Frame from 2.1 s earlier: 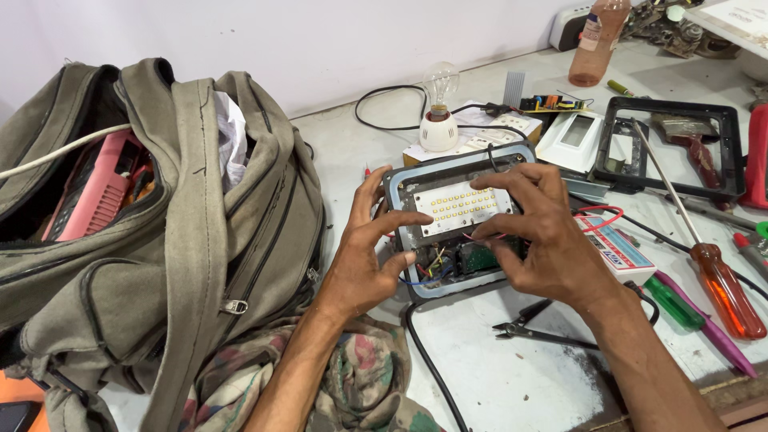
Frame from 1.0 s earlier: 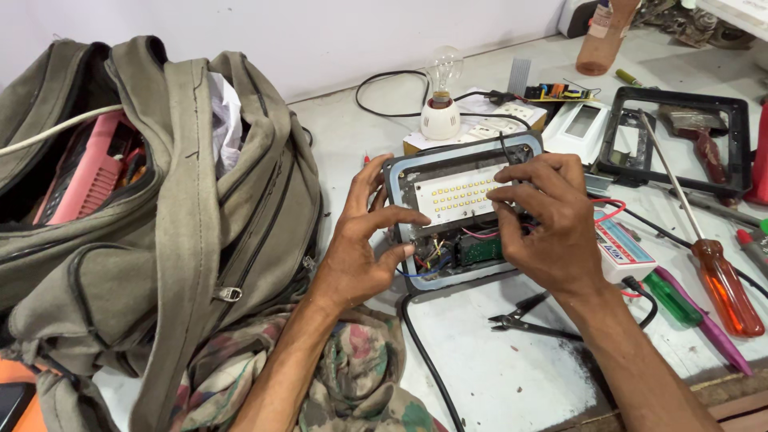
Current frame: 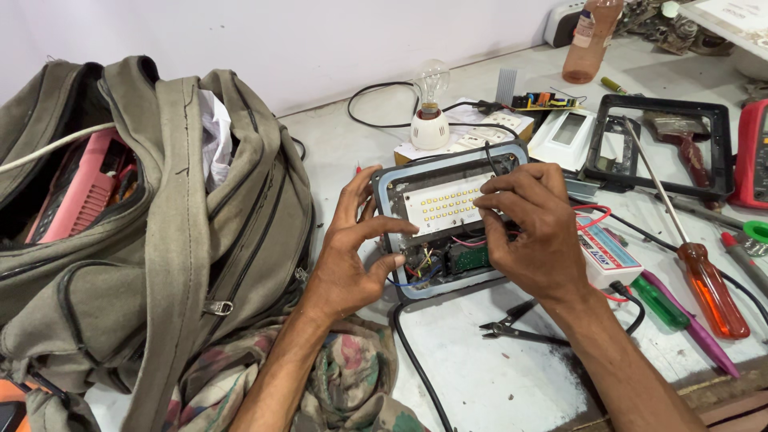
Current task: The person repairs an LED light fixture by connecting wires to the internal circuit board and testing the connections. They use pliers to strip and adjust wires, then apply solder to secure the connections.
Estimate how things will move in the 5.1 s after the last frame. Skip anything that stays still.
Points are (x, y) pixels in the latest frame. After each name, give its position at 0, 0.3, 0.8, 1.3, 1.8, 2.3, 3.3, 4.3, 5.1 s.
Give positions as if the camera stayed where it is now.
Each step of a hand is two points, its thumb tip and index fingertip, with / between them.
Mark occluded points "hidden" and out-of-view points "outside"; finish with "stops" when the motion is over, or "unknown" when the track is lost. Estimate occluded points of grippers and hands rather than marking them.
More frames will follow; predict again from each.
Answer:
left hand: (403, 265)/(414, 232) (404, 266)/(401, 196) (399, 262)/(405, 211) (399, 263)/(396, 212) (405, 246)/(400, 235) (410, 264)/(407, 237) (403, 269)/(412, 258) (414, 262)/(415, 252) (413, 266)/(414, 255)
right hand: (485, 210)/(479, 204) (493, 206)/(488, 198) (491, 210)/(483, 202) (491, 211)/(483, 203) (489, 212)/(481, 204) (477, 223)/(470, 212) (476, 224)/(470, 214) (456, 286)/(446, 265) (438, 249)/(438, 272)

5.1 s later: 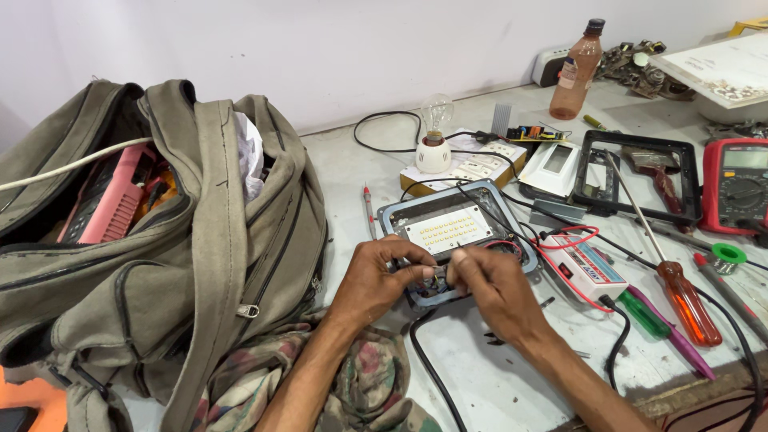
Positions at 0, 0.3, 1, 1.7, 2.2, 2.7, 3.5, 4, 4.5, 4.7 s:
left hand: (431, 273)/(432, 263) (430, 270)/(432, 262) (436, 275)/(437, 266) (437, 274)/(437, 265) (434, 276)/(435, 267) (413, 251)/(412, 238) (426, 287)/(423, 278) (432, 285)/(432, 235) (440, 289)/(443, 277) (441, 285)/(445, 274)
right hand: (455, 258)/(453, 280) (457, 274)/(454, 254) (468, 264)/(462, 267) (457, 258)/(461, 282) (454, 278)/(453, 267) (450, 274)/(448, 267) (449, 281)/(445, 265) (448, 283)/(445, 266) (460, 275)/(459, 284) (466, 270)/(457, 277)

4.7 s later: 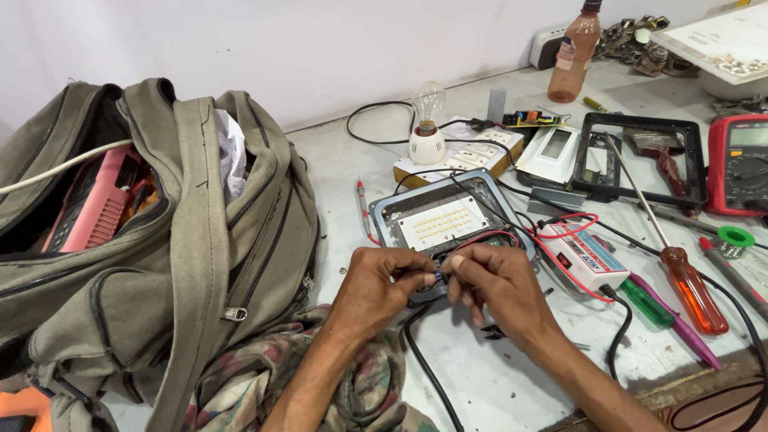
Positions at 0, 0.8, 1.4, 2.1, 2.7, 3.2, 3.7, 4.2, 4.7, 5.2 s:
black wire cutters: (496, 332) (496, 332) (496, 332) (496, 332) (496, 332) (496, 332) (537, 325) (513, 330) (479, 296) (423, 278)
left hand: (432, 280)/(435, 268) (430, 278)/(433, 265) (427, 277)/(432, 264) (430, 276)/(433, 264) (407, 271)/(412, 257) (426, 280)/(419, 270) (422, 281)/(420, 274) (410, 273)/(416, 269) (408, 273)/(416, 264) (418, 273)/(413, 271)
right hand: (457, 264)/(448, 271) (451, 272)/(445, 293) (453, 287)/(449, 270) (452, 280)/(450, 264) (509, 232)/(491, 265) (536, 338)/(510, 293) (532, 345)/(523, 311) (521, 344)/(517, 306) (499, 311)/(488, 281) (464, 288)/(460, 267)

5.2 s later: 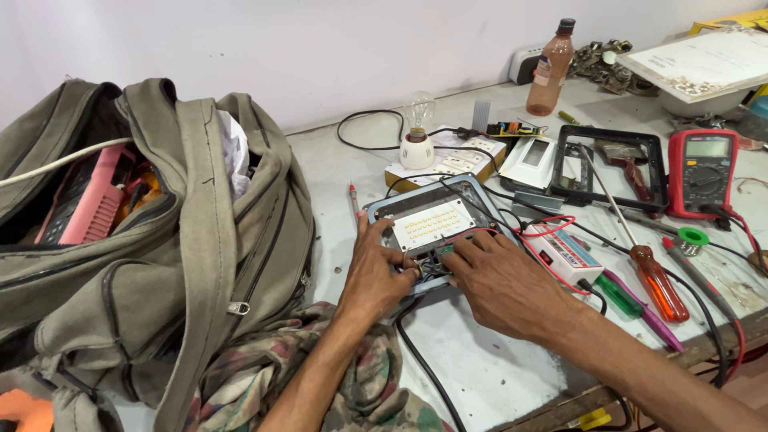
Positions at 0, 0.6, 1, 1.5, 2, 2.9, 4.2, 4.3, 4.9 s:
left hand: (414, 274)/(408, 271) (416, 280)/(416, 274) (416, 281)/(416, 276) (416, 279)/(416, 276) (418, 280)/(414, 278) (417, 278)/(411, 277) (449, 299)/(433, 273) (448, 297)/(439, 274) (451, 296)/(444, 277)
right hand: (460, 286)/(456, 267) (461, 287)/(456, 273) (463, 285)/(456, 274) (449, 288)/(467, 278) (464, 285)/(467, 275) (453, 281)/(460, 272) (454, 287)/(466, 279) (456, 283)/(468, 279) (472, 290)/(472, 280)

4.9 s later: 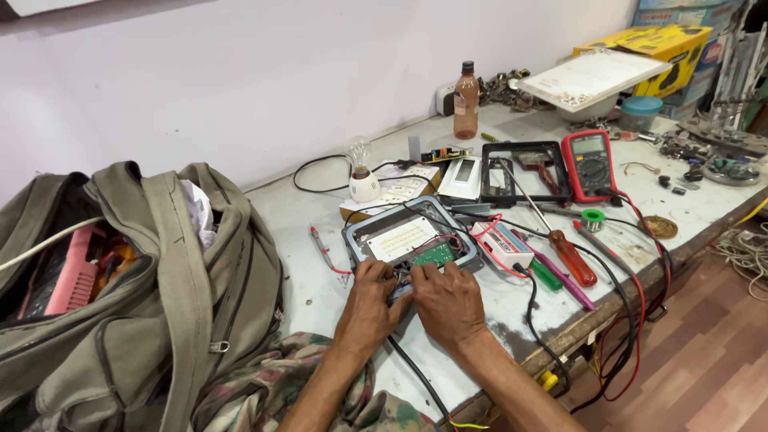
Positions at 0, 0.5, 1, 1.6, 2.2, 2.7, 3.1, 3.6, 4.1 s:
black wire cutters: (406, 280) (402, 281) (443, 317) (471, 326) stops
wooden tool drawer: (672, 266) (672, 266) (672, 266) (672, 266) (664, 286) (649, 294) (681, 297) (712, 332) (712, 332)
left hand: (409, 298)/(401, 283) (408, 299)/(397, 284) (415, 300)/(392, 284) (402, 298)/(385, 279) (402, 298)/(388, 279) (396, 296)/(385, 276) (389, 300)/(374, 274) (389, 300)/(375, 282) (431, 295)/(421, 267)
right hand: (426, 290)/(424, 281) (417, 289)/(420, 281) (467, 333)/(446, 299) (716, 289)/(704, 289) (654, 277)/(669, 277) (665, 272)/(663, 271) (722, 304)/(724, 308) outside (735, 331)/(752, 330)

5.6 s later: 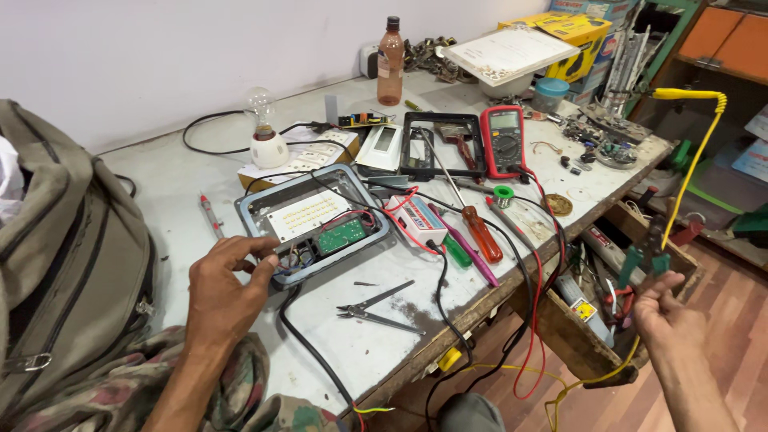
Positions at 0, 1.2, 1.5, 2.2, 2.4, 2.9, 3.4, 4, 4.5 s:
green-handled wire stripper: (646, 256) (300, 248) (296, 257) (331, 260) (331, 262) (332, 263) stops
left hand: (274, 258)/(275, 239) (275, 252)/(276, 232) (295, 266)/(296, 242) (306, 278)/(289, 267) (310, 278)/(298, 270) stops
right hand: (669, 287)/(669, 276) (323, 293)/(328, 231) (330, 279)/(310, 225) (377, 284)/(355, 227) (376, 286)/(354, 227) (377, 292)/(355, 229) (376, 292)/(351, 238) (371, 286)/(352, 247) (370, 277)/(359, 260)

